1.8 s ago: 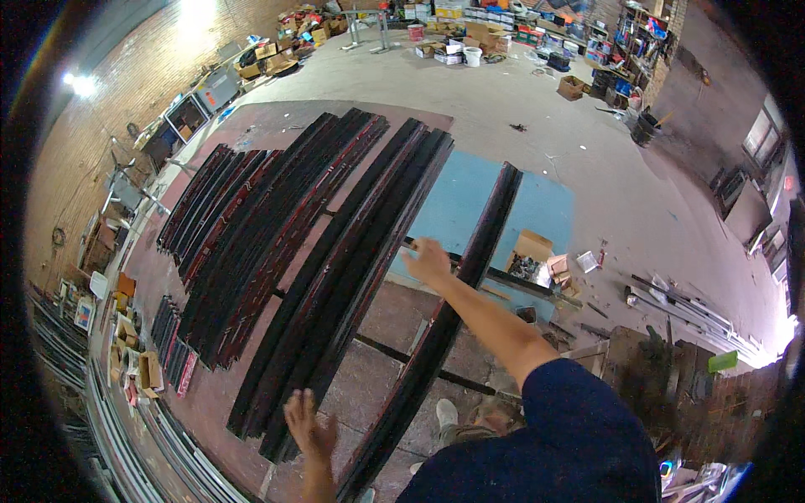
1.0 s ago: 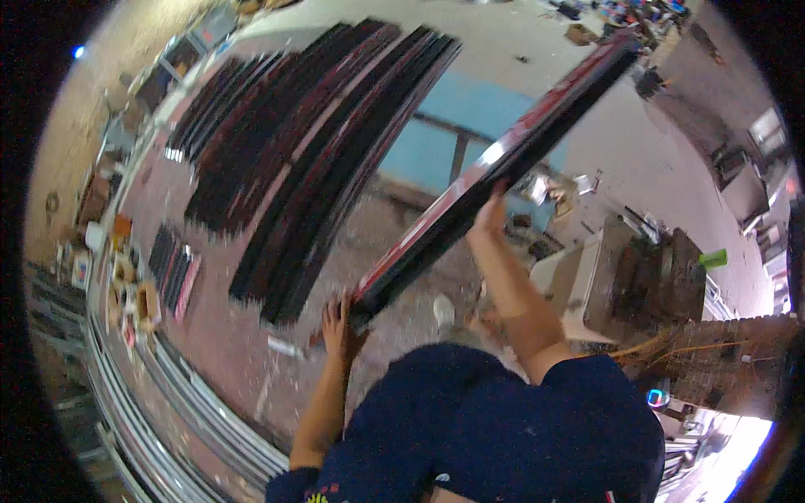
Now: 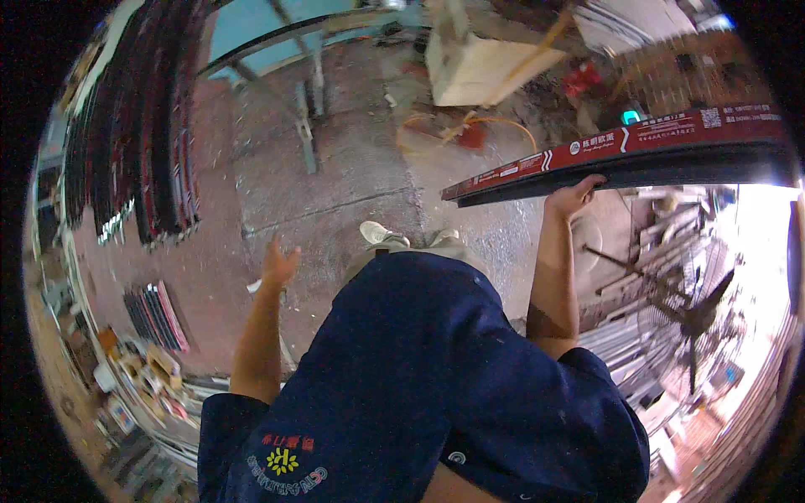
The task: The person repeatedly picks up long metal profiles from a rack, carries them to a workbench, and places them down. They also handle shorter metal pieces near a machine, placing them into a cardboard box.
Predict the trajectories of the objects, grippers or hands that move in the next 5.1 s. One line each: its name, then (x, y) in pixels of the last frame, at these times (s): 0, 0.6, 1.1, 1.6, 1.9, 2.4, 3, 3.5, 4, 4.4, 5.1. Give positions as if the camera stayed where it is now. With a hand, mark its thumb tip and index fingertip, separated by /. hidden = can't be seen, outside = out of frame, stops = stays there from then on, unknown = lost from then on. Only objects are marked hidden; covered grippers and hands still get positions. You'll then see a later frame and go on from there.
bundle of long black metal profiles with red label film: (606, 160) (652, 250) (590, 234) (582, 198) (583, 188) (593, 173) (589, 159) (588, 151) (579, 158) (536, 153) (674, 302)
left hand: (298, 252)/(276, 234) (420, 219)/(409, 200) (530, 155)/(524, 149) (597, 69)/(570, 60) (583, 35)/(557, 43) (571, 29)/(545, 37) (560, 34)/(534, 39) (561, 35)/(533, 39) (562, 32)/(536, 33) (525, 40)/(510, 33) (587, 192)/(570, 180)
right hand: (582, 175)/(597, 168) (619, 263)/(620, 261) (574, 277)/(564, 284) (567, 258)/(562, 261) (569, 258)/(567, 255) (588, 256)/(592, 247) (592, 262)/(595, 251) (594, 260)/(595, 253) (578, 248)/(581, 240) (545, 180)/(546, 183) (637, 310)/(639, 306)

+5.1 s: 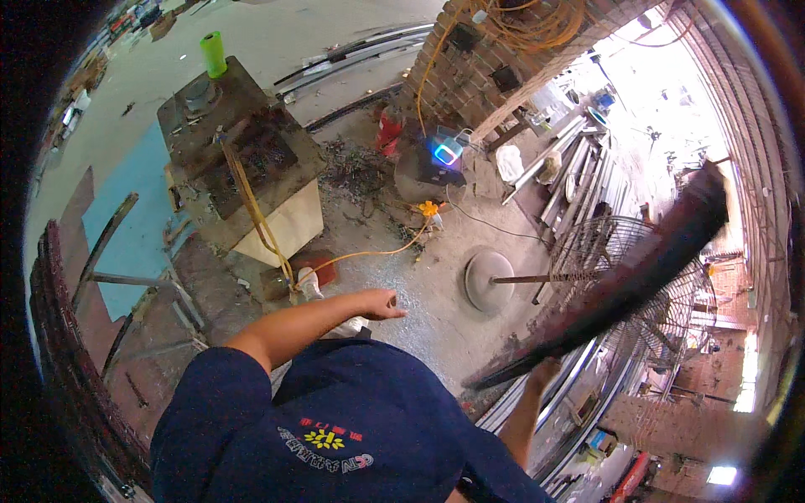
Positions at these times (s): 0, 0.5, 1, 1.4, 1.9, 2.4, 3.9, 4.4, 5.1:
bundle of long black metal profiles with red label film: (585, 321) (521, 354) (468, 318) (430, 311) (385, 313) (372, 312) (369, 307) (368, 308) (382, 322)
left hand: (407, 316)/(392, 307) (491, 335)/(493, 348) (481, 306)/(489, 324) (445, 310)/(450, 328) (299, 184)/(296, 200) (282, 195)/(278, 208) (287, 201)/(272, 222) (283, 201)/(272, 221) (325, 222)/(319, 217)
right hand: (546, 355)/(549, 347) (594, 443)/(596, 417) (494, 384)/(508, 373) (463, 357)/(463, 363) (436, 354)/(433, 361) (428, 358)/(428, 364) (449, 372)/(449, 372) (434, 363)/(438, 368) (414, 352)/(413, 343)

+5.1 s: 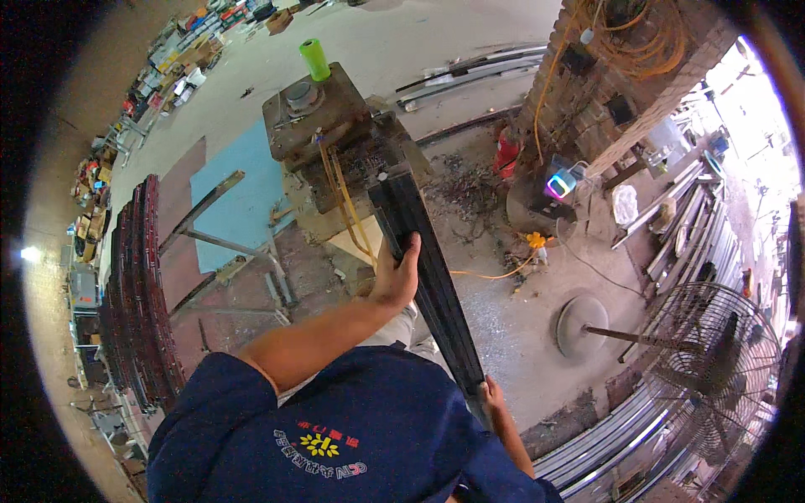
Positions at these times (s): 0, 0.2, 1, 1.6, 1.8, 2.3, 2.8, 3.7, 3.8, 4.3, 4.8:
bundle of long black metal profiles with red label film: (455, 346) (467, 345) (342, 319) (198, 388) (172, 369) (146, 311) (163, 296) (174, 321) (174, 321) (174, 321) hidden
left hand: (416, 236)/(412, 229) (436, 255)/(433, 239) (181, 341)/(170, 323) (179, 437)/(183, 418) (187, 439)/(189, 421) (171, 421)/(169, 410) (158, 366)/(164, 354) (308, 422)/(313, 424) (333, 430)/(339, 431) (335, 473)/(342, 473) (311, 490)/(320, 489)
right hand: (480, 383)/(484, 373) (486, 384)/(490, 372) (465, 346)/(461, 336) (178, 391)/(177, 351) (135, 382)/(123, 339) (116, 281)/(121, 275) (144, 262)/(152, 259) (119, 336)/(126, 338) (108, 381)/(112, 384) unknown

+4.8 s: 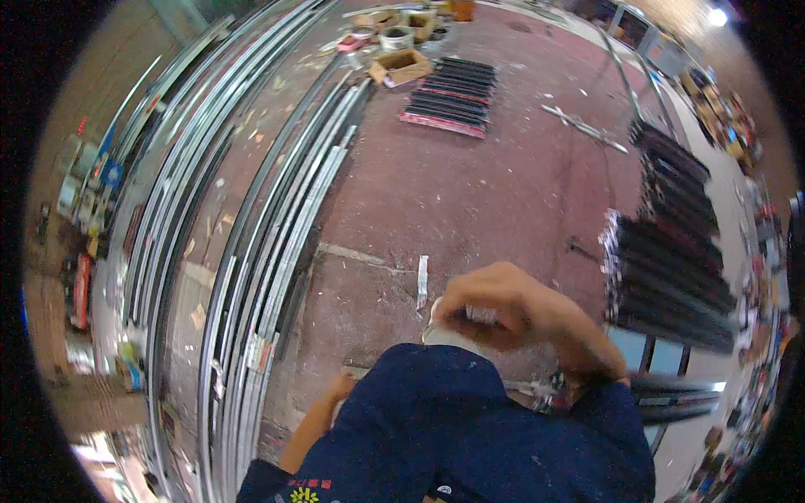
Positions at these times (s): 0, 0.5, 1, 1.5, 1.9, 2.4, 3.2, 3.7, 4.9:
left hand: (358, 380)/(352, 377) (348, 362)/(344, 366) (311, 165)/(309, 166) (313, 184)/(311, 191) (320, 153)/(319, 160) (301, 72)/(301, 78) (289, 86)/(290, 94) (179, 83)/(182, 88) (194, 122)/(196, 126)
right hand: (455, 328)/(446, 320) (384, 102)/(379, 99) (311, 0)/outside outside outside (362, 14)/(363, 21) (309, 28)/(314, 32) (272, 43)/(277, 45) (180, 92)/(183, 95)

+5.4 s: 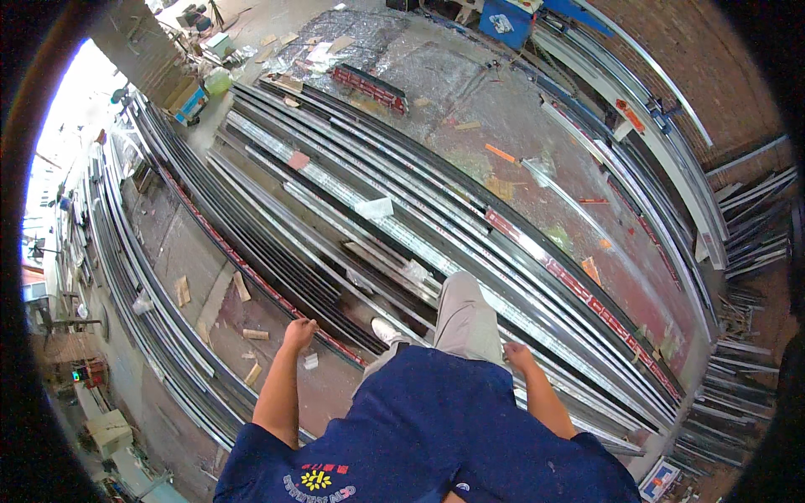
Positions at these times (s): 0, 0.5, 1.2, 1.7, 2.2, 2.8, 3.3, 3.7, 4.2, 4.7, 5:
left hand: (317, 322)/(316, 327) (321, 291)/(319, 299) (320, 237)/(315, 243) (301, 99)/(301, 107) (357, 77)/(352, 84) (348, 37)/(344, 43) outside (346, 1)/(343, 5) outside outside outside
right hand: (505, 346)/(505, 350) (495, 228)/(499, 230) (463, 125)/(469, 132) (477, 110)/(480, 117) (481, 59)/(486, 65) (453, 22)/(459, 26) outside outside outside outside outside

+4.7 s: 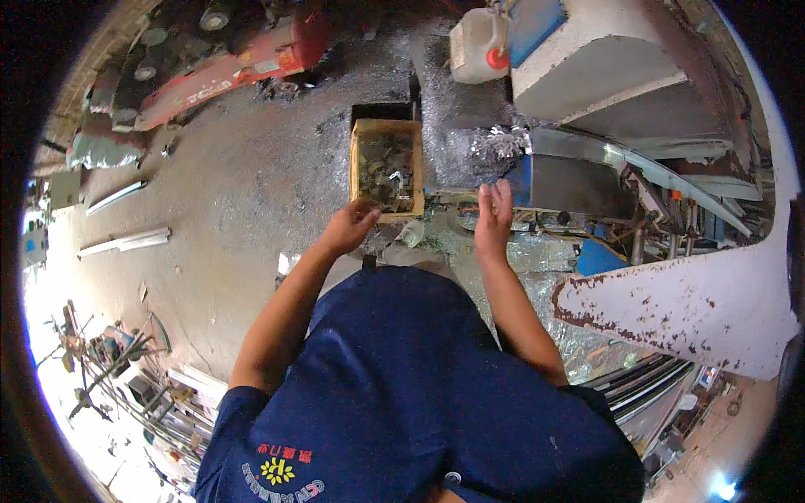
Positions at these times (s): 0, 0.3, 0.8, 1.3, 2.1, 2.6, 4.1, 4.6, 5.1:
bunch of short dark metal pieces: (498, 147) (498, 147) (493, 152) (493, 146) (490, 146) (493, 150) (491, 154) (472, 153) (468, 150)
left hand: (376, 214)/(371, 208) (440, 174)/(430, 165) (496, 144)/(453, 142) (493, 132)/(465, 136) (485, 140)/(454, 140) (482, 139)/(452, 135) (478, 147)/(468, 142) (465, 152)/(463, 147) (464, 151)/(460, 143)
right hand: (482, 190)/(500, 180) (506, 172)/(518, 173) (531, 138)/(514, 145) (519, 135)/(513, 139) (527, 145)/(516, 154) (519, 154)/(511, 156) (509, 137)/(510, 141) (493, 142)/(496, 143) (484, 141)/(490, 140)

